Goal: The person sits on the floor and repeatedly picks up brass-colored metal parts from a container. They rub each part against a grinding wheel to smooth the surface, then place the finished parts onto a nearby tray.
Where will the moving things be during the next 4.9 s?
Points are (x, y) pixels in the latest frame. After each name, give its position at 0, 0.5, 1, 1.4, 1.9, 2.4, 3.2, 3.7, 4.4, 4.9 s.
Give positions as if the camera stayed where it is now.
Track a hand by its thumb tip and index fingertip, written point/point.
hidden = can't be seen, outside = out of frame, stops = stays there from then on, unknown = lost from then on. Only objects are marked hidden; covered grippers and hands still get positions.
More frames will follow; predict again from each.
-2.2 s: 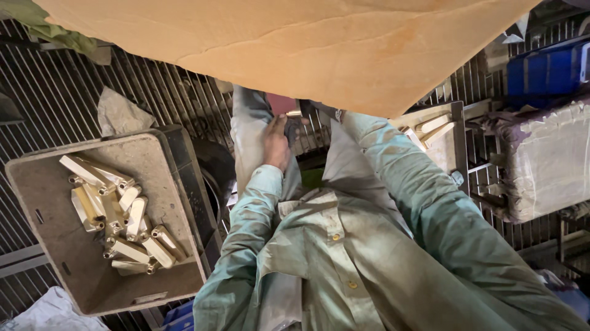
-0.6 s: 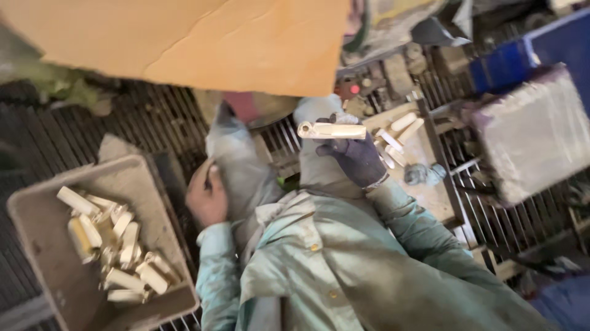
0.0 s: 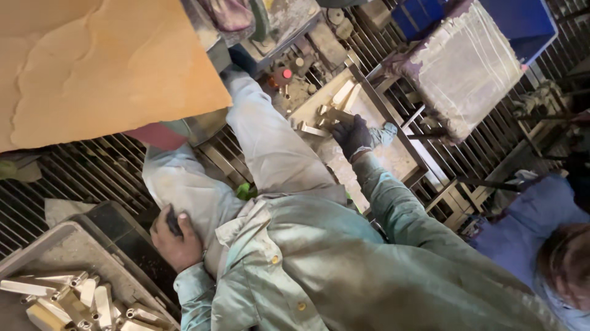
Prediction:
brass lever handle: (338, 116) (351, 107) stops
small dark cloth pad: (173, 222) (178, 257) (196, 257) (196, 255) hidden hidden hidden hidden hidden hidden
left hand: (182, 215)/(169, 207) (183, 242)/(182, 241) (199, 240)/(193, 238) (201, 239)/(190, 238) (200, 234)/(185, 235) (207, 231)/(191, 231) (202, 222)/(194, 225) (184, 199)/(181, 207) (169, 210)/(171, 219) (192, 235)/(181, 235)
right hand: (358, 108)/(345, 110) (317, 148)/(317, 142) (307, 164)/(303, 159) (310, 166)/(305, 163) (307, 149)/(299, 147) (301, 159)/(294, 140) (294, 153)/(287, 146) (263, 126)/(258, 123) (282, 139)/(280, 136) (283, 98)/(281, 87)

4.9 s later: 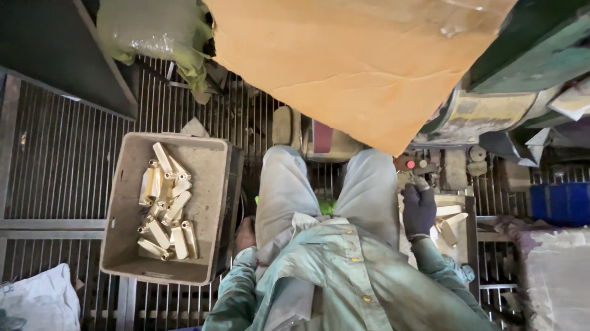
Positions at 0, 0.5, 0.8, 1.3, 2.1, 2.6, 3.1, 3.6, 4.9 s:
brass lever handle: (163, 159) (163, 159) (163, 159) (163, 159) (163, 159) (167, 161) (186, 160) (319, 182) (325, 197)
small dark cloth pad: hidden hidden hidden (243, 220) (178, 201) (171, 180) (188, 187) (302, 204) (282, 191)
left hand: (263, 221)/(256, 215) (260, 215)/(253, 220) (258, 215)/(254, 214) (251, 210)/(248, 209) (185, 190)/(175, 190) (180, 168)/(167, 172) (195, 178)/(195, 172) (317, 208)/(318, 196) (290, 191)/(290, 182)
right hand: (410, 188)/(413, 180) (344, 197)/(341, 181) (340, 196)/(343, 189) (330, 190)/(328, 179) (323, 200)/(323, 190) (315, 210)/(314, 200) (297, 205)/(296, 193) (327, 205)/(320, 184) (336, 202)/(323, 197)

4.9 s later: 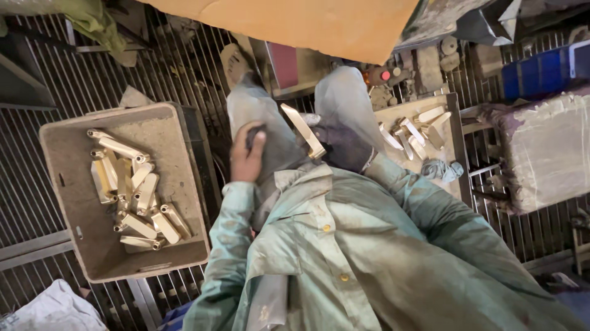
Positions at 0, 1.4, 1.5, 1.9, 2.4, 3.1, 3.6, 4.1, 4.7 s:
brass lever handle: (302, 130) (294, 104) (294, 103) (295, 103) (292, 103) (296, 101) (304, 128) stops
small dark cloth pad: (253, 137) hidden hidden hidden hidden hidden (290, 127) (286, 129) (272, 115)
left hand: (262, 135)/(258, 124) (285, 100)/(293, 97) (286, 100)/(293, 96) (281, 99)/(290, 99) (283, 101)/(293, 101) (283, 86)/(293, 86) (279, 109)/(291, 105) (276, 106)/(288, 105) (282, 103)/(287, 101)
right hand: (316, 132)/(301, 130) (316, 101)/(294, 105) (311, 108)/(294, 106) (305, 98)/(299, 98) (290, 112)/(292, 103) (302, 95)/(291, 97) (314, 137)/(303, 140) (313, 138)/(298, 130) (316, 149)/(300, 125)

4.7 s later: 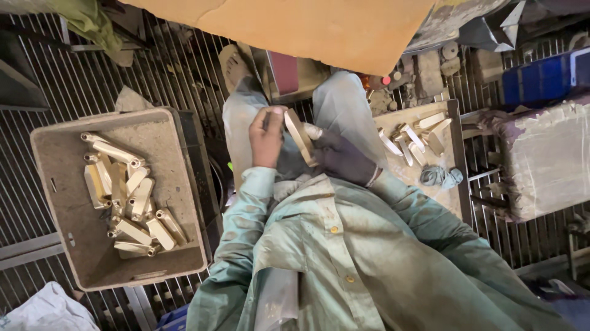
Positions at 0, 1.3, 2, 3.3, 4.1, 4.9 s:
brass lever handle: (301, 137) (300, 113) (295, 109) (297, 112) (311, 138) (318, 128)
small dark cloth pad: (268, 121) (297, 136) (295, 137) (298, 139) (280, 135) (275, 154)
left hand: (279, 109)/(284, 108) (284, 105)/(293, 101) (280, 99)/(293, 103) (281, 97)/(294, 96) (281, 131)/(286, 120) (291, 156)/(282, 140)
right hand: (312, 159)/(296, 133) (310, 113)/(297, 110) (308, 94)/(294, 96) (313, 114)/(299, 111) (362, 122)/(310, 132) (311, 151)/(313, 140)

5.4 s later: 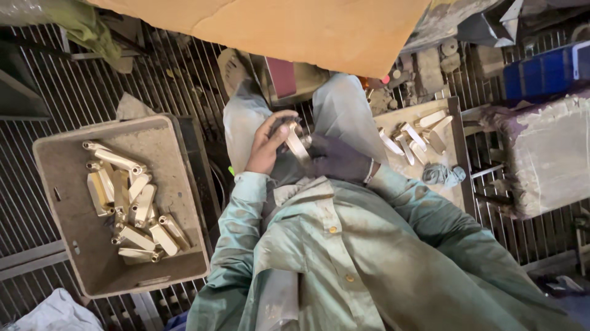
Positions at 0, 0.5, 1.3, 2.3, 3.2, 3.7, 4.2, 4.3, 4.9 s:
brass lever handle: (298, 147) (297, 133) (293, 118) (292, 119) (288, 123) (296, 129) (292, 119) (293, 118) (289, 115)
left hand: (285, 127)/(292, 117) (285, 124)/(291, 112) (283, 110)/(293, 109) (281, 110)/(288, 108) (301, 131)/(290, 111) (292, 129)/(294, 109) (286, 113)/(290, 109) (285, 113)/(290, 112) (282, 101)/(292, 97)
right hand: (306, 167)/(296, 153) (300, 161)/(298, 145) (290, 139)/(291, 135) (293, 137)/(295, 134) (298, 148)/(304, 131) (299, 159)/(301, 140) (292, 142)/(297, 138) (292, 137)/(297, 140) (282, 109)/(287, 122)

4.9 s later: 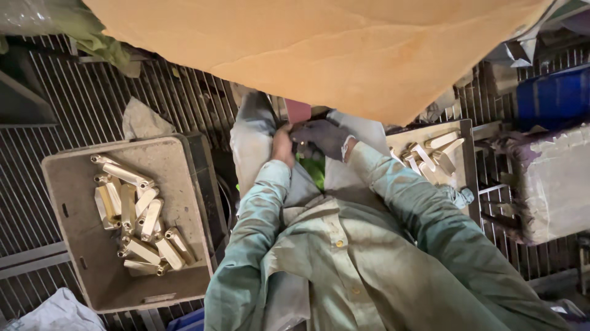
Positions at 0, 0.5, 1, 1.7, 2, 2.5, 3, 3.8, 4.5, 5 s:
brass lever handle: (300, 136) (304, 139) (296, 148) (303, 140) (303, 137) (305, 141) (300, 137) (304, 136) (316, 154) (322, 147)
small dark cloth pad: hidden hidden (284, 153) (288, 139) (289, 136) hidden hidden (288, 134) hidden hidden
left hand: (292, 119)/(302, 115) (297, 138)/(297, 124) (308, 148)/(296, 140) (298, 139)/(299, 126) (297, 135)/(298, 125) (297, 132)/(303, 133) (291, 122)/(292, 119) (297, 129)/(298, 124) (298, 135)/(306, 129) (296, 131)/(309, 127)
right hand: (294, 134)/(298, 145) (308, 166)/(308, 146) (306, 171)/(317, 156) (307, 164)/(308, 141) (303, 161)/(306, 144) (303, 158)/(304, 163) (298, 130)/(297, 133) (305, 164)/(297, 143) (320, 190)/(310, 168) (334, 156)/(325, 141)

